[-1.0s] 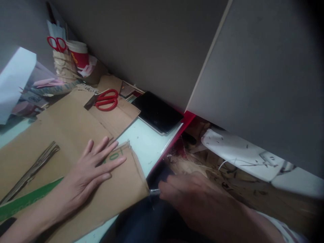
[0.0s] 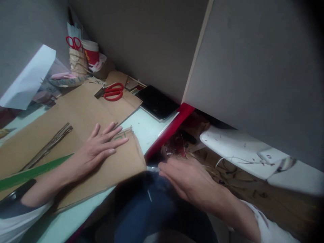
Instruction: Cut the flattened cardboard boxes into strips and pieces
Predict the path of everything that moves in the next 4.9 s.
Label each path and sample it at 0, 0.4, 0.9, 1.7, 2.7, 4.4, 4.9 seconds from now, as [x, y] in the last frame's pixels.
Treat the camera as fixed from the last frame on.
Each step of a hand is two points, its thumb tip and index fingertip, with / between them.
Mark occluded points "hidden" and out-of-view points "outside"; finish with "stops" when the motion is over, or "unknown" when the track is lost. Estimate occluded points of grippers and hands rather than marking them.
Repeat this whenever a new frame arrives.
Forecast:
folded cardboard with green print: [78, 186] [79, 185] [81, 186] [88, 183] [86, 180] [90, 183] [92, 174]
metal utility knife: [157, 169] [155, 170] [161, 175] [169, 175] [168, 170] [157, 187] [163, 162]
left hand: [115, 149]/[129, 139] [115, 150]/[128, 139] [116, 150]/[127, 139] [115, 150]/[128, 138] [117, 155]/[118, 142] [126, 149]/[121, 151] [131, 138]/[120, 142]
right hand: [163, 174]/[167, 180] [160, 175]/[162, 179] [169, 179]/[170, 186] [176, 181]/[182, 190] [172, 176]/[173, 186] [162, 198]/[153, 199] [165, 164]/[168, 177]

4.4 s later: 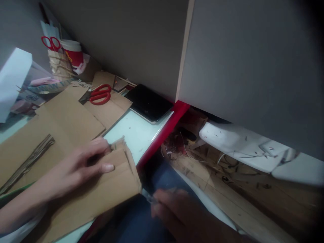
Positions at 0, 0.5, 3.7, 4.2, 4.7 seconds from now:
folded cardboard with green print: [68, 211] [72, 198] [50, 225] [53, 221] [55, 221]
metal utility knife: [153, 200] [158, 171] hidden [141, 169] [139, 183]
left hand: [113, 161]/[109, 162] [119, 147]/[107, 152] [121, 148]/[109, 153] [115, 142]/[115, 121] [109, 146]/[116, 131]
right hand: [159, 214]/[149, 216] [160, 174]/[164, 189] unknown

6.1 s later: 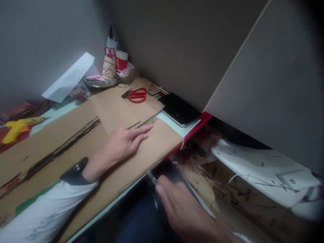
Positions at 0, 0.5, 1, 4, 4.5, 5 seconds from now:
folded cardboard with green print: [101, 190] [101, 187] [99, 189] [90, 194] [95, 192] [92, 195]
metal utility knife: [155, 181] [152, 194] hidden [147, 179] [142, 189] [144, 197]
left hand: [146, 134]/[151, 126] [147, 135]/[151, 126] [145, 135]/[150, 126] [95, 177]/[96, 165] [98, 176]/[95, 176] [99, 176]/[95, 172]
right hand: [162, 185]/[157, 193] [157, 194]/[153, 204] unknown

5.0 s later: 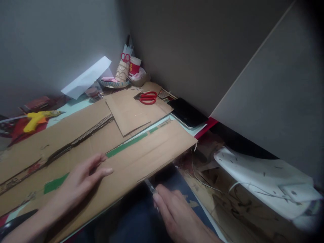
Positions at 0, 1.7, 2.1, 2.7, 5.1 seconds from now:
folded cardboard with green print: [106, 184] [102, 186] [101, 183] [94, 191] [118, 174]
metal utility knife: [153, 190] [138, 192] [140, 200] [140, 186] hidden
left hand: [114, 167]/[109, 164] [113, 165]/[109, 166] [113, 165]/[109, 164] [112, 169]/[106, 173] [111, 163]/[119, 141]
right hand: [157, 193]/[156, 209] [140, 196]/[138, 208] [146, 205]/[142, 210] [143, 191]/[142, 204] unknown

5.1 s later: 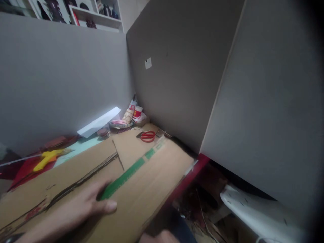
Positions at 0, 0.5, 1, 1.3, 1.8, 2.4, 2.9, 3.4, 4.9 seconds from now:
folded cardboard with green print: [122, 213] [117, 170] [111, 195] [107, 209] [110, 208] [127, 213] [120, 235] [121, 236] [122, 239]
metal utility knife: hidden [136, 203] [137, 194] [136, 198] [136, 203] [154, 207] [155, 219] [153, 220] [157, 232]
left hand: [118, 199]/[124, 178] [108, 167]/[112, 147] [112, 173]/[109, 169] [119, 181]/[129, 168] [126, 182]/[136, 169] [136, 183]/[141, 168] [140, 189]/[143, 171] [140, 189]/[142, 171] [142, 192]/[145, 173]

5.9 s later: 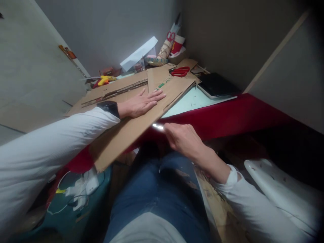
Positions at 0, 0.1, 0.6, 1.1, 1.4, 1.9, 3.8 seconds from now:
folded cardboard with green print: [139, 120] [138, 121] [137, 120] [141, 117] [141, 113] [140, 103] [156, 113]
metal utility knife: [160, 128] [161, 127] [163, 137] [173, 135] [167, 135] [171, 134] [183, 125]
left hand: [156, 103]/[166, 96] [156, 103]/[166, 96] [156, 102]/[165, 96] [155, 97]/[153, 92] [160, 99]/[155, 93] [152, 92]/[154, 87] [173, 92]/[178, 86]
right hand: [164, 130]/[166, 133] [165, 130]/[167, 134] [165, 137]/[169, 141] [176, 139]/[176, 148] [169, 139]/[171, 148] [171, 137]/[173, 147] [155, 136]/[173, 121]

